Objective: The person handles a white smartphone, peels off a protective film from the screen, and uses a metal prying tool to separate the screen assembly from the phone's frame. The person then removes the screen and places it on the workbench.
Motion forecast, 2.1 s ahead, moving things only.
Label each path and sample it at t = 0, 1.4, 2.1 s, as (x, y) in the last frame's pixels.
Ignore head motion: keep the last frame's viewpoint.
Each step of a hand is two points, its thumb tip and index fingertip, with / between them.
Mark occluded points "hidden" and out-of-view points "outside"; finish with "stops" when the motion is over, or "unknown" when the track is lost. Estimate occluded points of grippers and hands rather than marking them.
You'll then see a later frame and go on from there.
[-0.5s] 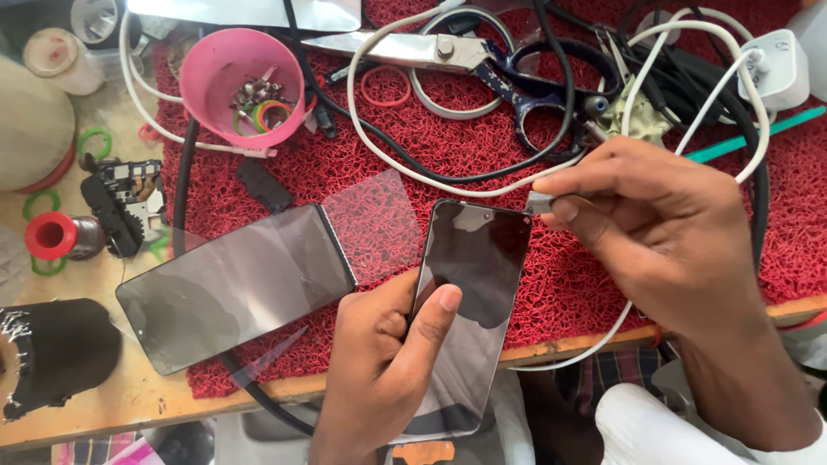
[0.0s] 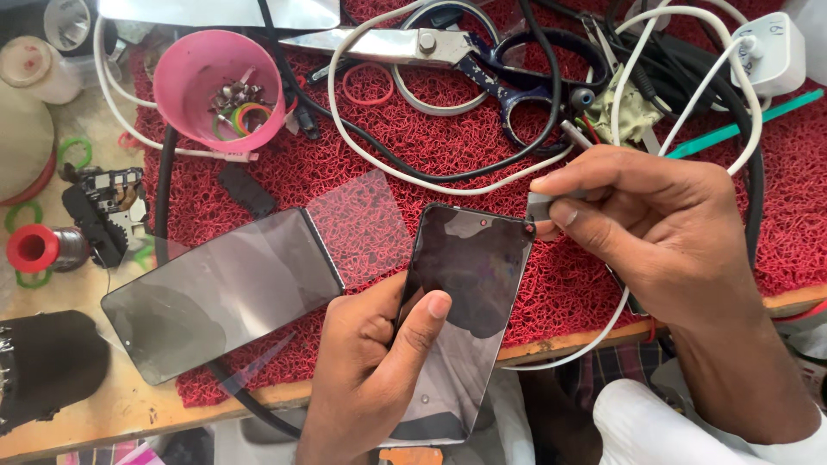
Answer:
small gray metal prying tool: (540, 207) (551, 225) (549, 237)
left hand: (440, 299)/(432, 333) (441, 311)/(425, 344) (445, 317)/(433, 342)
right hand: (562, 210)/(544, 190) (574, 234)/(550, 210) (576, 251)/(559, 223)

